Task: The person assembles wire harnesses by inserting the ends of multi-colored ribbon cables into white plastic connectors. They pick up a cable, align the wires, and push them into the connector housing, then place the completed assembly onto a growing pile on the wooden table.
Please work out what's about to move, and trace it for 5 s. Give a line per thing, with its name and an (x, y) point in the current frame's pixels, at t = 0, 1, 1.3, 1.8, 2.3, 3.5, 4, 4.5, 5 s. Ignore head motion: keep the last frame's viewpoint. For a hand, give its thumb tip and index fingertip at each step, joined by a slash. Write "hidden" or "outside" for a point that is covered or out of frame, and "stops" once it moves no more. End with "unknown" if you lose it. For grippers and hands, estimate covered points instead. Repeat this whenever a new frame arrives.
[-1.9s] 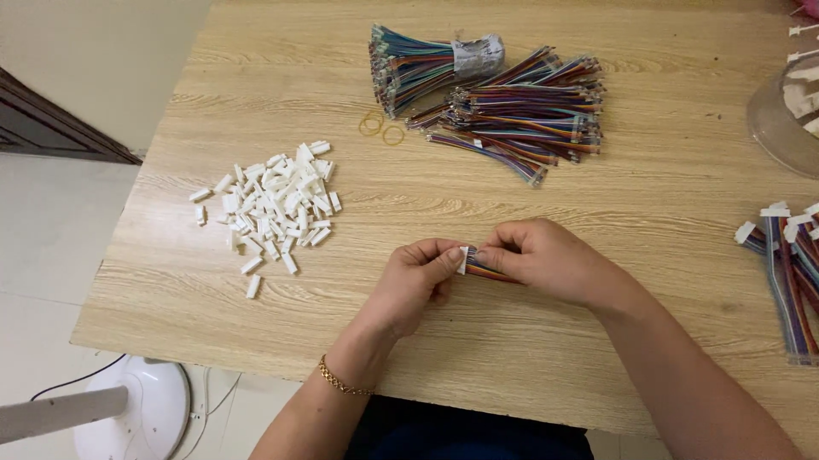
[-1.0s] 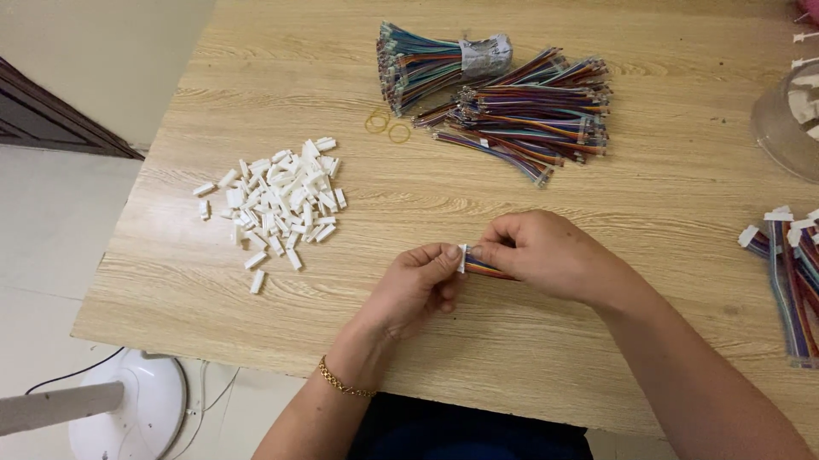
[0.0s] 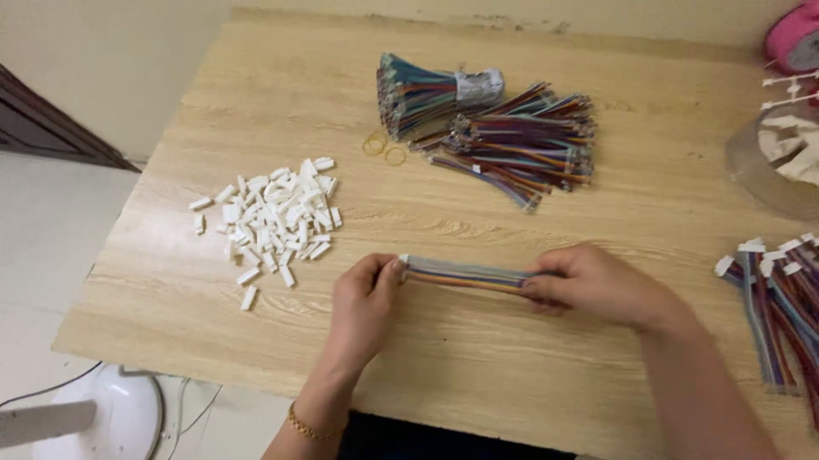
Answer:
ribbon cable with white connector: (468, 276) (483, 289) (499, 289) (483, 292) stops
multi-colored ribbon cable: hidden hidden hidden hidden (542, 132) (456, 235) (450, 235) (456, 232) (489, 223)
left hand: (398, 262)/(402, 265) (441, 297)/(431, 275) (480, 297)/(476, 277) (517, 230)/(521, 208) (516, 266)/(515, 230) (490, 247)/(501, 248) (480, 242)/(488, 250) (471, 234)/(477, 246) (407, 206)/(414, 219)
right hand: (526, 288)/(526, 299) (557, 195)/(560, 196) (571, 177)/(583, 158) (548, 188)/(568, 160) (612, 128)/(613, 134) (522, 243)/(516, 241) (514, 252)/(511, 250) (517, 248)/(515, 249) (558, 236)/(554, 238)

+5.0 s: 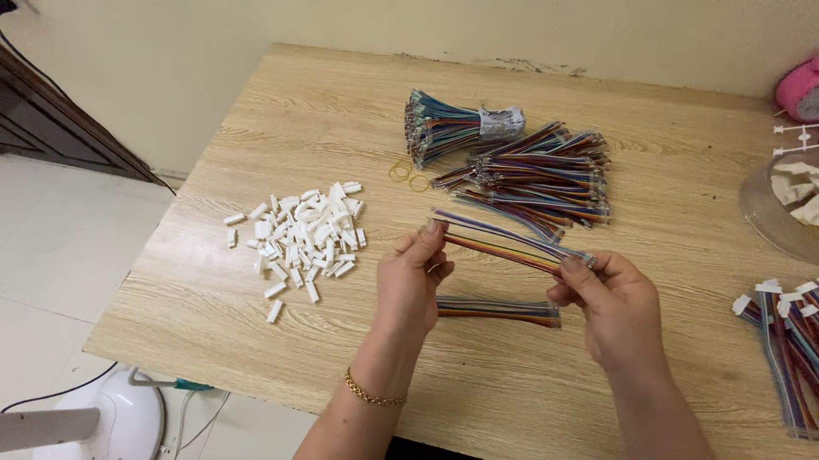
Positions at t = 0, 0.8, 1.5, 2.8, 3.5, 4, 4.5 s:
multi-colored ribbon cable: (509, 244) (516, 259) (510, 262) (488, 272) (489, 253) (495, 265) (498, 269)
left hand: (433, 223)/(439, 235) (479, 247)/(482, 260) (469, 244)/(488, 251) (473, 256)/(478, 262) (447, 259)/(442, 250) (352, 264)/(353, 265) (392, 259)/(390, 251)
right hand: (574, 260)/(570, 262) (496, 258)/(489, 246) (503, 270)/(505, 270) (496, 270)/(492, 266) (486, 266)/(484, 273) (496, 272)/(495, 281) (499, 276)/(498, 285)

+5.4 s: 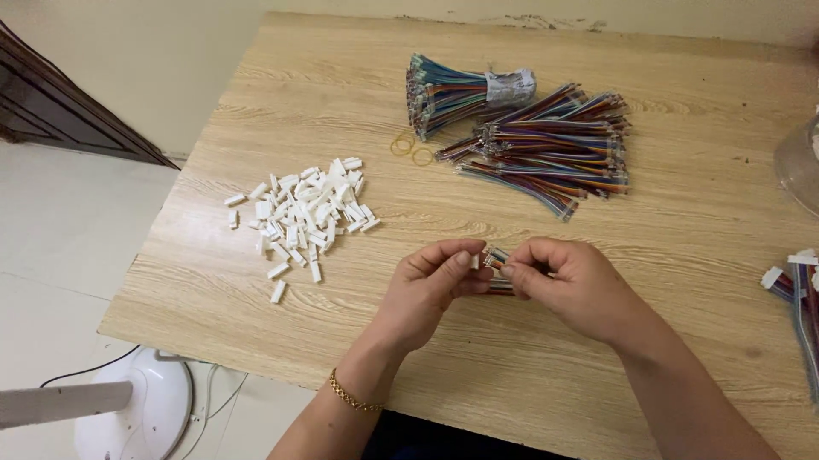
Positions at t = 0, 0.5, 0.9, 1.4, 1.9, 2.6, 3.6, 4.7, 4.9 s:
left hand: (464, 257)/(481, 248) (466, 262)/(480, 241) (467, 261)/(481, 243) (469, 266)/(479, 246) (474, 273)/(483, 252) (474, 271)/(484, 249) (481, 272)/(489, 250) stops
right hand: (509, 271)/(508, 279) (503, 283)/(515, 295) (505, 282)/(522, 293) (500, 279)/(518, 291) (502, 287)/(518, 296) (500, 283)/(512, 292) (505, 286)/(514, 285) (502, 283)/(515, 285) (509, 288)/(517, 291)

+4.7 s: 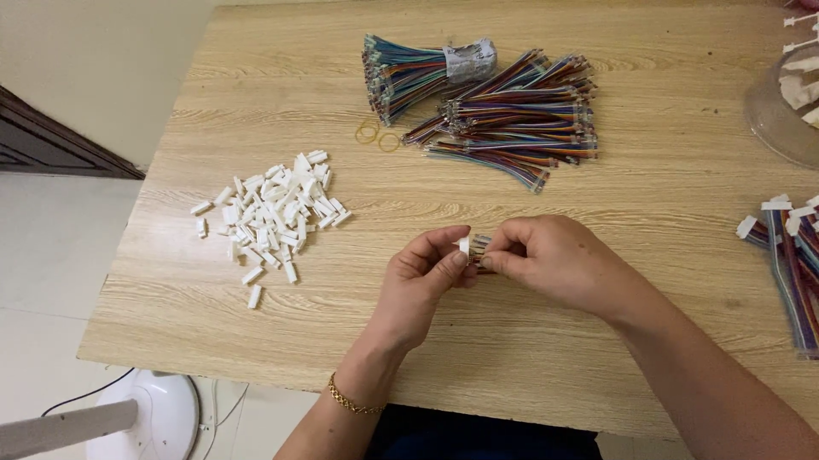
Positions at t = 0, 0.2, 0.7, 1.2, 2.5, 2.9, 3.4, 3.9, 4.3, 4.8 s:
multi-colored ribbon cable: (484, 252) (483, 252) (482, 251) (486, 253) (473, 234) (471, 233) (473, 245) (473, 240) (473, 242) (465, 249)
white plastic connector: (463, 248) (465, 248) (464, 247) (465, 252) (456, 229) (454, 226) (448, 228) (448, 229) (445, 231) (439, 236)
left hand: (460, 254)/(466, 233) (460, 255)/(469, 232) (459, 254)/(466, 233) (458, 260)/(466, 237) (451, 237)/(458, 218) (448, 236)/(455, 217) (445, 236)/(452, 217) (445, 237)/(450, 217) (444, 240)/(449, 222) (435, 242)/(440, 223)
right hand: (480, 263)/(494, 264) (488, 267)/(497, 269) (487, 261)/(496, 264) (489, 270)/(497, 271) (473, 239)/(482, 246) (468, 232)/(473, 242) (462, 233)/(467, 245) (468, 239)/(475, 251) (458, 241)/(469, 253) (457, 249)/(466, 259)

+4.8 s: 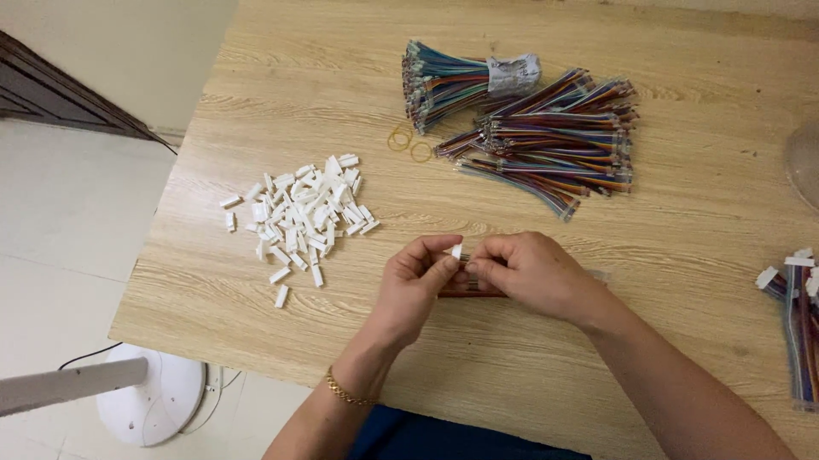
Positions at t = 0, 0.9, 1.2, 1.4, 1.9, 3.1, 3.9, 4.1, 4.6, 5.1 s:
multi-colored ribbon cable: (481, 268) (485, 233) (482, 237) (479, 231) (474, 220) (485, 224) (489, 223) (487, 229) (486, 236) (487, 240)
white plastic connector: (457, 252) (422, 251) hidden hidden hidden hidden hidden hidden hidden hidden
left hand: (452, 257)/(459, 239) (418, 244)/(430, 235) (467, 248)/(452, 230) (477, 245)/(453, 227) (473, 226)/(470, 230) (435, 209)/(443, 208) (466, 220)/(470, 225) (471, 226)/(476, 225) (452, 218)/(474, 227) (468, 233)/(469, 237)
right hand: (473, 268)/(481, 278) (519, 229)/(513, 236) (505, 237)/(499, 246) (505, 234)/(501, 243) (513, 233)/(509, 232) (547, 237)/(542, 245) (482, 228)/(478, 212) (487, 232)/(478, 226) (493, 240)/(494, 246) (494, 244)/(495, 253)

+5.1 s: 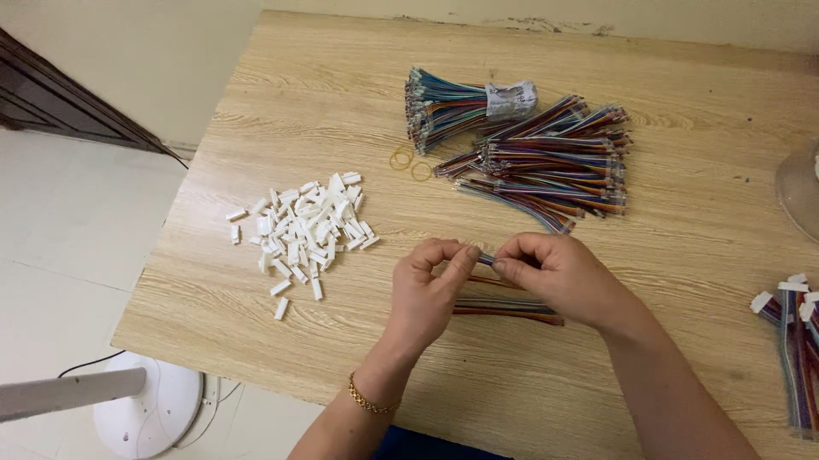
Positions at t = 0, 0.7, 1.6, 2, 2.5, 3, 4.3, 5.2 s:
multi-colored ribbon cable: (491, 261) (490, 257) (492, 263) (507, 270) (500, 279) (492, 278) stops
left hand: (473, 253)/(474, 256) (464, 246)/(483, 252) (473, 253)/(482, 258) (459, 270)/(461, 266) (463, 263)/(471, 271) (460, 262)/(470, 269) (468, 265)/(479, 275) (467, 266)/(477, 274)

